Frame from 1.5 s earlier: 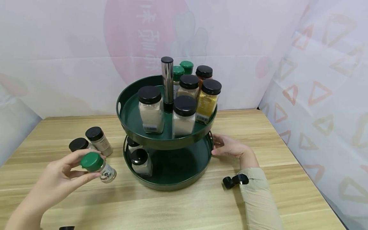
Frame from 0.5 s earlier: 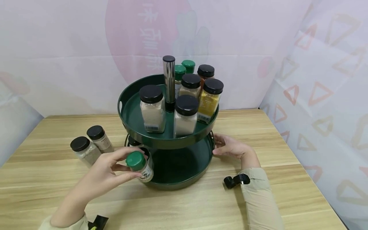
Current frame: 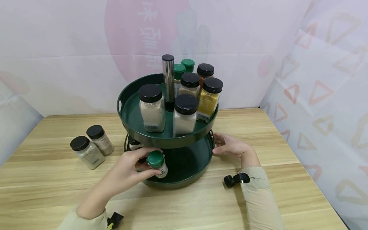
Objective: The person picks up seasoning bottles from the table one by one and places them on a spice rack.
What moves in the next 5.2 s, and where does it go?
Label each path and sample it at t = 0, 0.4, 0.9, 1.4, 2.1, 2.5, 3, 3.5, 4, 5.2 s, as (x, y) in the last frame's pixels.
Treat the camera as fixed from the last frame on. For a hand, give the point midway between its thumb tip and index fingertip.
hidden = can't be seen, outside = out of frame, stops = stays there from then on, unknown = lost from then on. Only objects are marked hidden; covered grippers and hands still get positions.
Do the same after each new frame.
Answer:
small green-capped spice bottle: (158, 164) (167, 169) (166, 172) (162, 170) (160, 169) stops
left hand: (157, 163) (167, 168) (166, 171) (163, 168) (160, 165) (145, 164) (110, 149) (79, 134) (81, 138) (86, 149)

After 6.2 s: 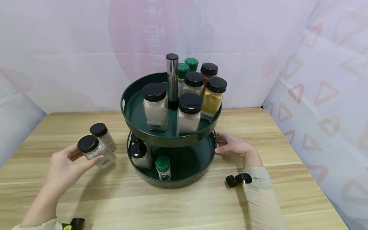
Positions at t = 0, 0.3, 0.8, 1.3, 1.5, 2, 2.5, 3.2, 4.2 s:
square black-lidded jar of pale seasoning: (97, 152) (103, 156) (112, 165) (114, 169) (116, 168) (119, 171) (119, 171) (120, 170) (132, 155)
left hand: (93, 151) (100, 155) (109, 165) (112, 167) (115, 167) (119, 170) (119, 171) (119, 172) (129, 155)
right hand: (207, 142) (207, 142) (206, 142) (207, 146) (209, 149) (215, 129) (206, 127) (208, 138) (205, 150)

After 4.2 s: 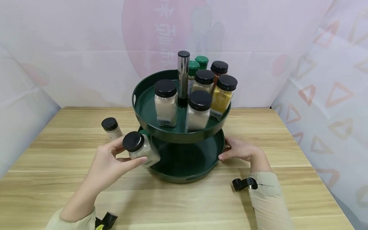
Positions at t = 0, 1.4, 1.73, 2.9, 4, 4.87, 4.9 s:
square black-lidded jar of pale seasoning: (141, 149) (155, 153) (156, 153) stops
left hand: (138, 149) (153, 152) (153, 152) (143, 145) (109, 120) (114, 126) (114, 127)

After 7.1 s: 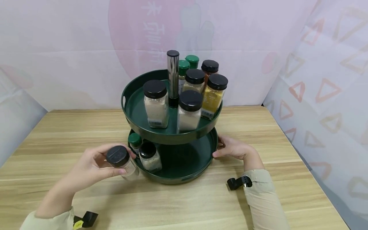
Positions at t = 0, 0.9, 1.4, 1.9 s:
round black-capped spice shaker: (122, 162) (151, 165) (168, 160) hidden
left hand: (123, 161) (151, 163) (169, 158) unknown

